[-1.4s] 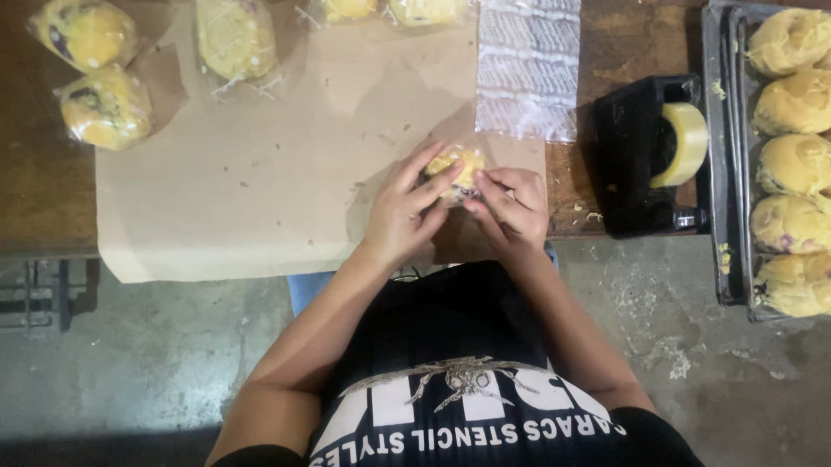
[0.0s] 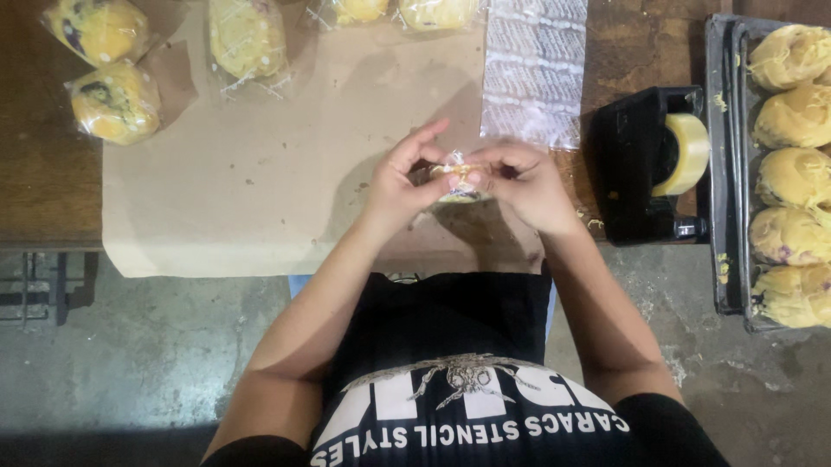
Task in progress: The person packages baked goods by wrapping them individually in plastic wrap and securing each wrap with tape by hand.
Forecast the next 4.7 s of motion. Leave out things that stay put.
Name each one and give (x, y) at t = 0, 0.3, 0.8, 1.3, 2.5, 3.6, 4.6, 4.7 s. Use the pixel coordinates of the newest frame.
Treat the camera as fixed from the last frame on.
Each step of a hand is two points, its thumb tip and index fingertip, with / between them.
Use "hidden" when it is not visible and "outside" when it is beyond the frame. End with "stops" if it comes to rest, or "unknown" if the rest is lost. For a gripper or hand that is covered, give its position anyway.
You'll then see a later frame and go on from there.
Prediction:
yellow bun in clear plastic wrap: (456, 180) (455, 178) (475, 171) (472, 168) (470, 155) (441, 207) (449, 194) (449, 191)
left hand: (452, 181)/(446, 134) (448, 166)/(460, 164) (454, 197)/(475, 176) (449, 193)/(471, 173) (450, 187)/(475, 142) (424, 224)/(433, 183) (444, 215)/(452, 193) (443, 208)/(449, 192)
right hand: (474, 184)/(472, 166) (468, 204)/(469, 176) (701, 184)/(705, 184) (676, 232)/(666, 247) (465, 154)/(496, 115) (513, 155)/(516, 140) (448, 225)/(451, 206) (455, 211)/(457, 198)

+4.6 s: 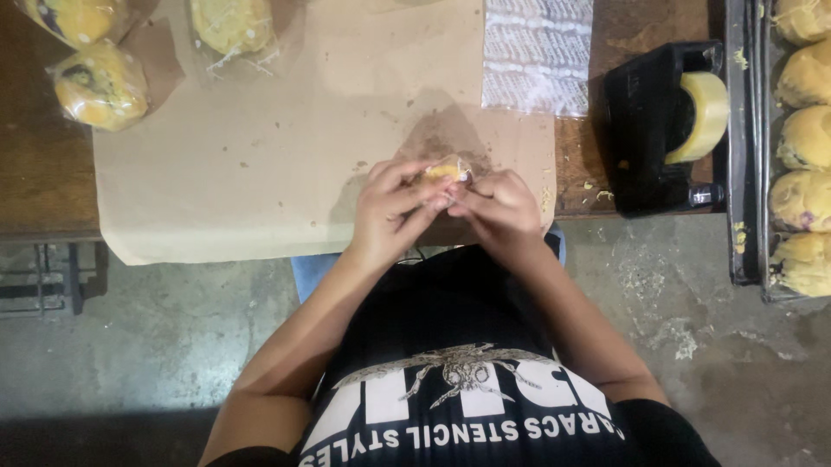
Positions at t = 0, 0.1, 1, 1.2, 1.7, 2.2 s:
left hand: (442, 202)/(448, 179) (440, 194)/(446, 178) (433, 192)/(449, 175) (426, 207)/(445, 179) (435, 195)/(450, 171) (429, 185)/(441, 169)
right hand: (447, 211)/(448, 192) (454, 197)/(454, 183) (507, 198)/(518, 179) (733, 151)/(742, 153) (714, 187)/(702, 177) (638, 213)/(632, 220)

